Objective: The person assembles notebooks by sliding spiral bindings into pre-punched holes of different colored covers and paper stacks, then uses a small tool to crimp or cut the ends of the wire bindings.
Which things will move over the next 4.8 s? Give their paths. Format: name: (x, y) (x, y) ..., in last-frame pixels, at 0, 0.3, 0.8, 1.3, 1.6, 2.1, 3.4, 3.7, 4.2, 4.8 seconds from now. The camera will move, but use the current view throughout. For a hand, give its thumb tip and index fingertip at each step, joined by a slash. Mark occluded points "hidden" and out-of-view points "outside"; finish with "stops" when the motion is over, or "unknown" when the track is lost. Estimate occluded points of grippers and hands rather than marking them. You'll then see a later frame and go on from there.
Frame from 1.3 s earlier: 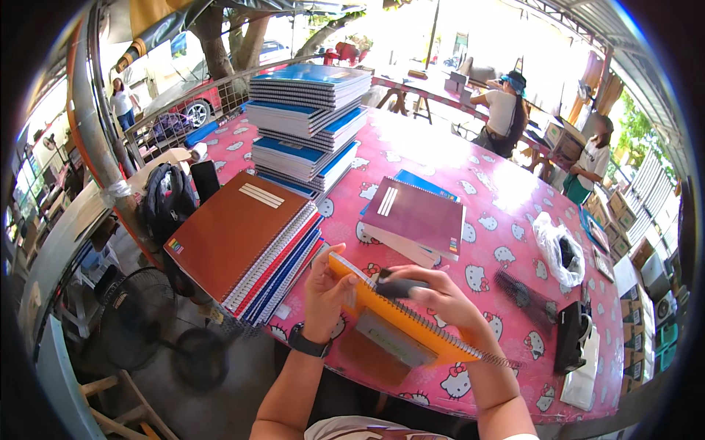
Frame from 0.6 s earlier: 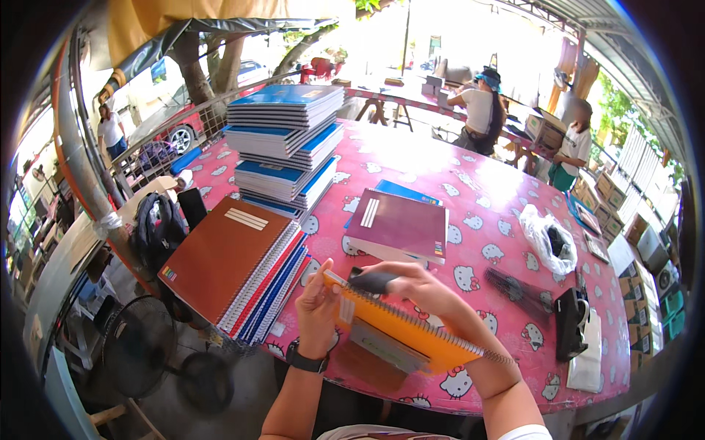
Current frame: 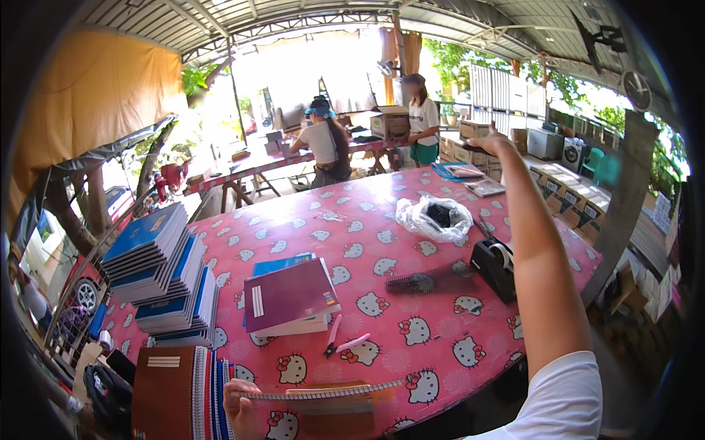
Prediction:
orange spiral notebook: (328, 403) (349, 391) (341, 384) (340, 374) (367, 365) (381, 386) (161, 398) (167, 398) (163, 394) (163, 394)
purple notebook: (290, 294) (290, 294) (290, 294) (290, 294) (290, 294) (290, 294) (286, 296) (290, 295) (280, 303) (337, 359)
black rubber pad: (474, 147) (433, 201) (266, 381) (374, 305) (410, 311) stops
left hand: (250, 398)/(246, 391) (258, 383)/(261, 379) (247, 388)/(245, 378) (255, 379)/(251, 370) (310, 351)/(302, 339) (377, 372)/(373, 360) (127, 426)/(114, 421) (138, 436)/(125, 433) (234, 361)/(204, 346) (271, 386)/(258, 365)
right hand: (467, 144)/(495, 123) (422, 158)/(412, 142) (271, 380)/(261, 376) (376, 314)/(378, 292) (423, 299)/(421, 278) (379, 374)/(388, 350) (329, 325)/(328, 317) (326, 299)/(332, 303) (360, 314)/(360, 310) (397, 392)/(396, 379)

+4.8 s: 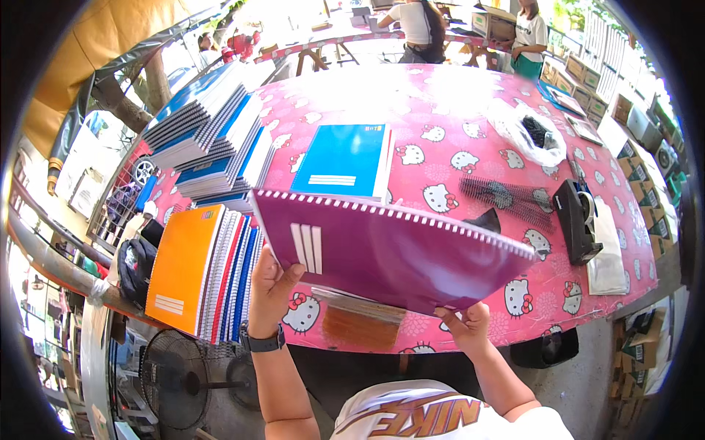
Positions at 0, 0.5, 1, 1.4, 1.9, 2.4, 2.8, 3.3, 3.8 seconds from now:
purple notebook: (386, 253) (345, 289) (349, 293) (345, 294) (368, 288) (381, 282) (378, 288) (369, 292) (371, 298)
black spiral binding coil: hidden hidden hidden (505, 205) (512, 206) (527, 210) (487, 299) (484, 301) (481, 328)
left hand: (301, 268)/(293, 240) (259, 286)/(247, 252) (257, 253)/(266, 245) (242, 260)/(261, 246) (440, 316)/(414, 270) (443, 299)/(432, 279) (421, 307)/(424, 301) (423, 308)/(422, 304) (427, 324)/(431, 312)
right hand: (436, 312)/(441, 297) (449, 268)/(442, 254) (481, 204)/(483, 197) (470, 203)/(474, 200) (475, 194)/(481, 192) (549, 187)/(541, 164) (468, 303)/(462, 288) (471, 295)/(454, 290) (449, 318)/(433, 285)

